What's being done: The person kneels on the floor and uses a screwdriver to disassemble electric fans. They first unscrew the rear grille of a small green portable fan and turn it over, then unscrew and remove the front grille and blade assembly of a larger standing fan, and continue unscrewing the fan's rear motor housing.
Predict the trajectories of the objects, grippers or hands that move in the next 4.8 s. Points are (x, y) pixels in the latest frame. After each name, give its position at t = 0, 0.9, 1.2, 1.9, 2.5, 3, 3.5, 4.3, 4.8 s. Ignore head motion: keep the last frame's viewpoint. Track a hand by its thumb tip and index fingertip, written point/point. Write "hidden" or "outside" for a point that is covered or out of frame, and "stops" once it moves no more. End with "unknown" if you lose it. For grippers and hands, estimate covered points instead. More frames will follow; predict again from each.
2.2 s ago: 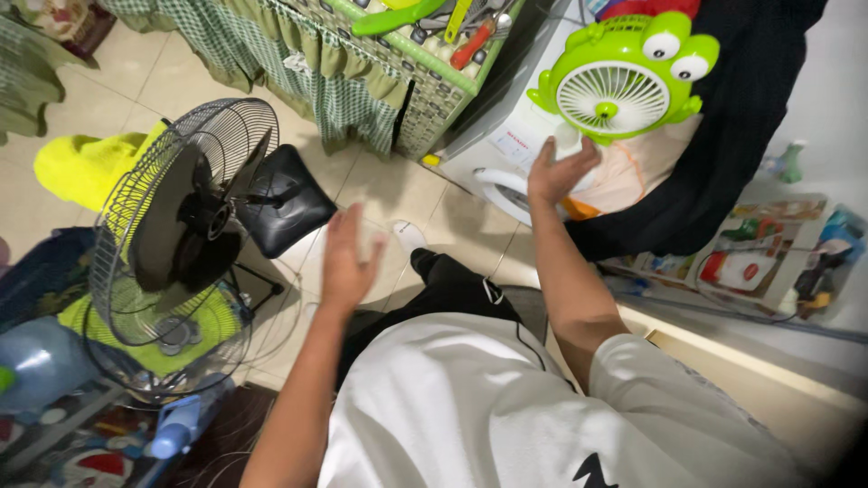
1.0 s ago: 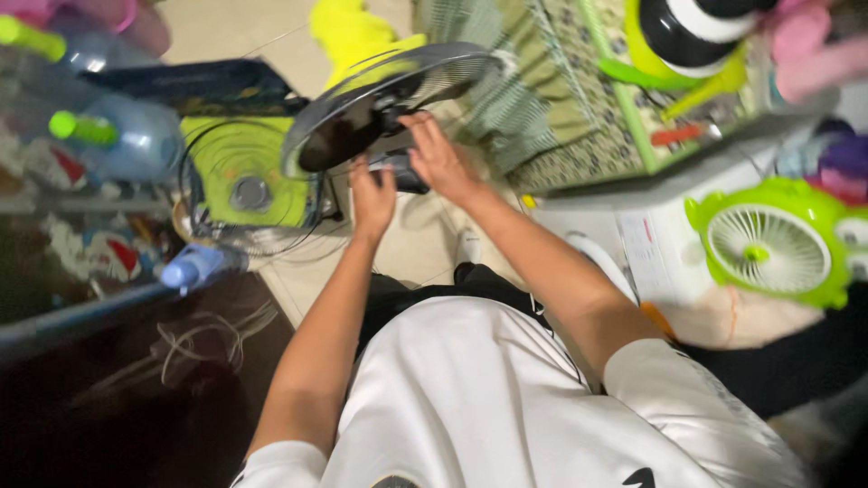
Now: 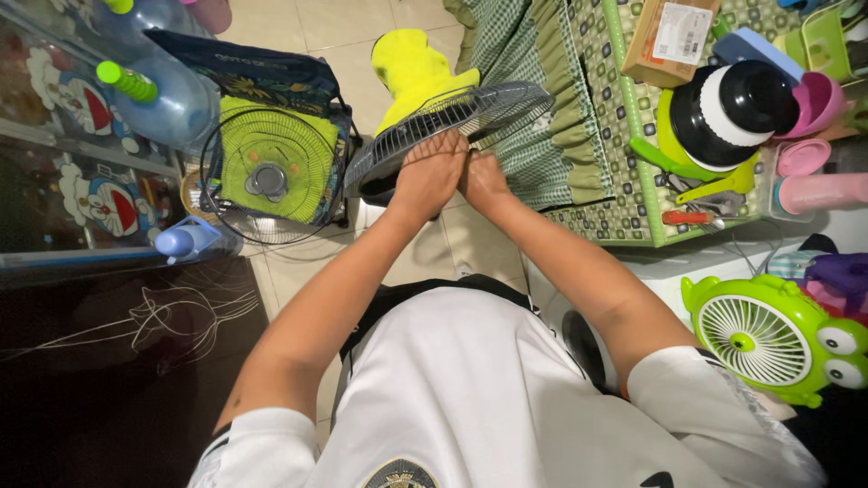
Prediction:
black three-blade fan propeller: (414, 165) (423, 184) (429, 252) (283, 255) (275, 203) (270, 176) stops
left hand: (461, 156)/(462, 131) (469, 163)/(465, 150) (438, 223)/(447, 209) (177, 295)/(198, 293) (198, 194)/(204, 198) (269, 166)/(271, 165) (375, 96)/(368, 98) (386, 148)/(418, 95) (391, 145)/(424, 94)
right hand: (447, 159)/(449, 155) (461, 214)/(450, 195) (427, 248)/(430, 239) (241, 248)/(266, 235) (322, 247)/(338, 239) (365, 223)/(366, 234) (467, 148)/(472, 146) (430, 104)/(442, 113) (433, 105)/(431, 112)

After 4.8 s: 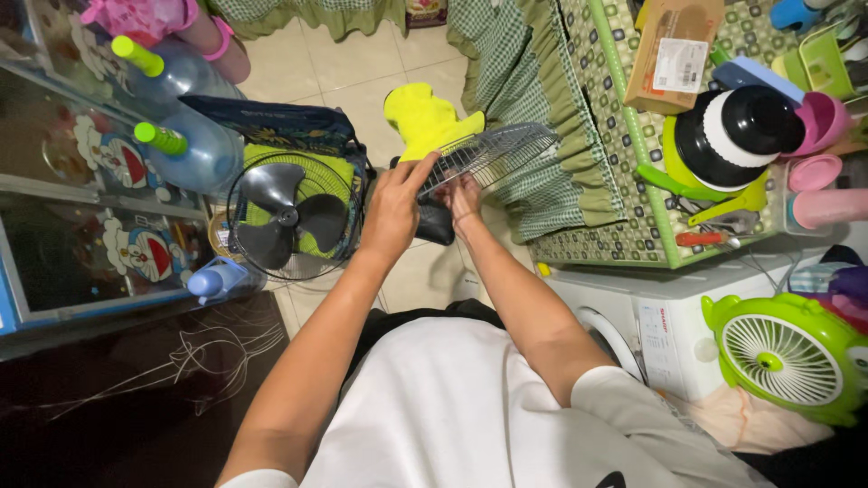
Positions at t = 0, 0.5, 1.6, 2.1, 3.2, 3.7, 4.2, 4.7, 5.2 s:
right hand: (442, 153)/(441, 158) (453, 154)/(448, 161) (466, 168)/(457, 168) (447, 161)/(456, 154) (462, 166)/(468, 160) (460, 156)/(466, 151) (471, 159)/(451, 161) (455, 162)/(465, 154) (462, 158)/(446, 162)

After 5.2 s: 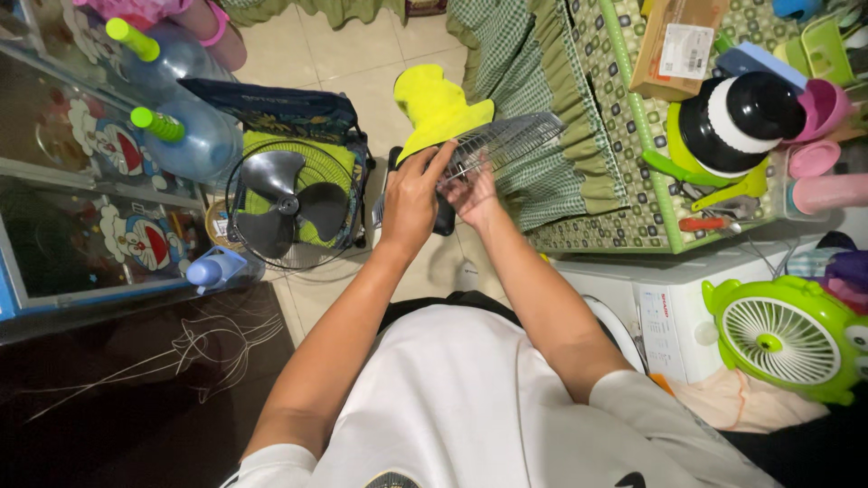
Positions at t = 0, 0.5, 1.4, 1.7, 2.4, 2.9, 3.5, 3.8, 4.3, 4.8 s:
rear wire fan grille: (480, 150) (480, 148) (481, 149) (480, 150) (483, 152) (480, 186) (449, 189) (420, 177) (358, 181) (313, 185)
white plastic lock nut: hidden hidden hidden hidden hidden hidden (503, 240) (513, 224) (488, 219) (457, 222)
left hand: (426, 187)/(451, 141) (425, 185)/(450, 141) (426, 188)/(451, 144) (426, 188)/(450, 143) (425, 192)/(450, 148) (410, 230)/(435, 183) (327, 230)/(328, 202) (247, 234)/(252, 206) (176, 270)/(184, 242) (138, 277)/(157, 255)
right hand: (472, 143)/(455, 146) (471, 141)/(461, 140) (457, 142)/(450, 142) (459, 144)/(453, 139) (459, 151)/(466, 144) (472, 196)/(482, 182) (504, 235)/(501, 220) (483, 218)/(477, 198) (414, 227)/(410, 205) (353, 236)/(352, 193)

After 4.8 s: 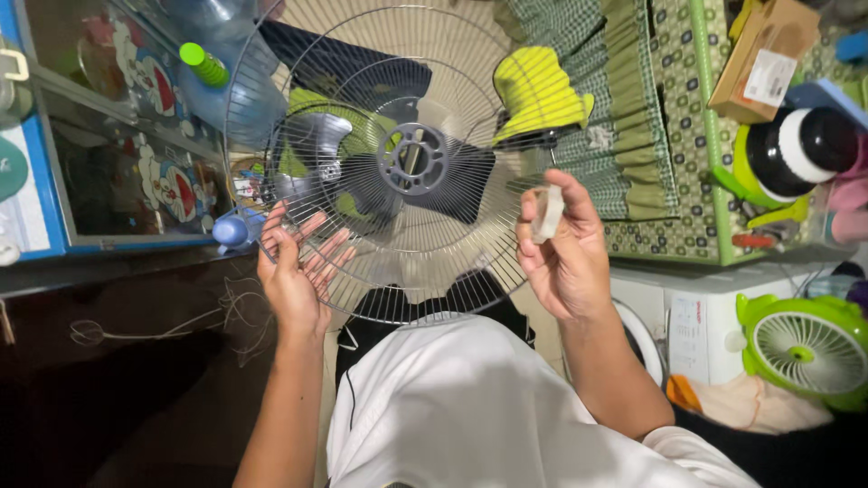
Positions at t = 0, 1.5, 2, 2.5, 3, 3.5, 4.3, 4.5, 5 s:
rear wire fan grille: (414, 157) (335, 205) (344, 205) (349, 196) (340, 193) stops
white plastic lock nut: (548, 214) (372, 196) (355, 182) (337, 168) stops
yellow microfiber cloth: (540, 94) (540, 94) (540, 94) (540, 94) (590, 112) (623, 281) outside outside (851, 398)
left hand: (274, 229)/(285, 207) (278, 209)/(271, 202) (307, 212)/(317, 219) (344, 191)/(320, 195) (494, 156)/(506, 159) (672, 283)/(676, 289) outside (836, 388)/(851, 364) (662, 274)/(655, 259)
right hand: (557, 217)/(554, 173) (361, 164)/(368, 158) (423, 204)/(424, 203) (545, 144)/(547, 120) (633, 128)/(639, 117) (687, 309)/(702, 282) outside outside (795, 255)/(808, 276)

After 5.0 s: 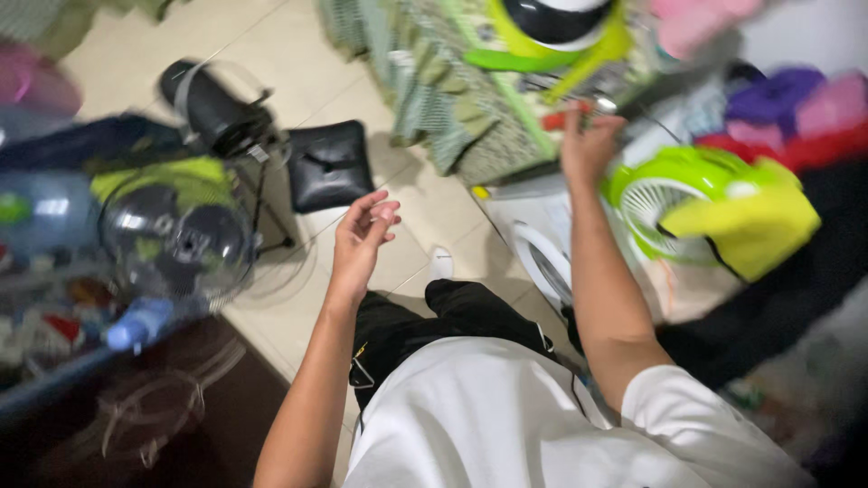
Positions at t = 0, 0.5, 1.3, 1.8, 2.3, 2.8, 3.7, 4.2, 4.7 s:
orange-handled screwdriver: (567, 117) (582, 120) (312, 181) (289, 168) (290, 172) (297, 172) (295, 173) (294, 173) (303, 170)
left hand: (387, 213)/(386, 195) (278, 214)/(282, 204) (231, 151)/(208, 150) (226, 133)/(248, 131) (231, 134)/(245, 134) (249, 141)/(250, 135) (240, 154)/(255, 161) (253, 155)/(259, 155) (241, 135)/(250, 134)
right hand: (570, 97)/(599, 112) (562, 112)/(587, 111) (298, 194)/(302, 188) (288, 178)/(290, 173) (287, 184)/(292, 180) (291, 171)/(274, 179) (283, 174)/(274, 181) (289, 180)/(285, 181) (299, 179)/(297, 177)

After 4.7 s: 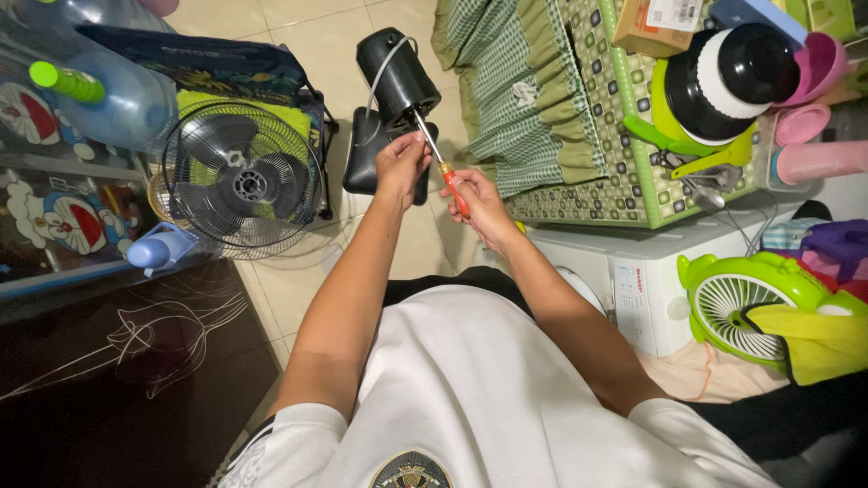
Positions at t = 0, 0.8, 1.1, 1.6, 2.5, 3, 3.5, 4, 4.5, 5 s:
left hand: (426, 123)/(429, 123) (437, 137)/(442, 141) (440, 140)/(447, 139) (390, 174)/(403, 172) (452, 149)/(448, 158) (455, 158)/(456, 147) (451, 165)/(447, 164) (456, 160)/(448, 159) (456, 158)/(452, 151) (449, 163)/(452, 154)

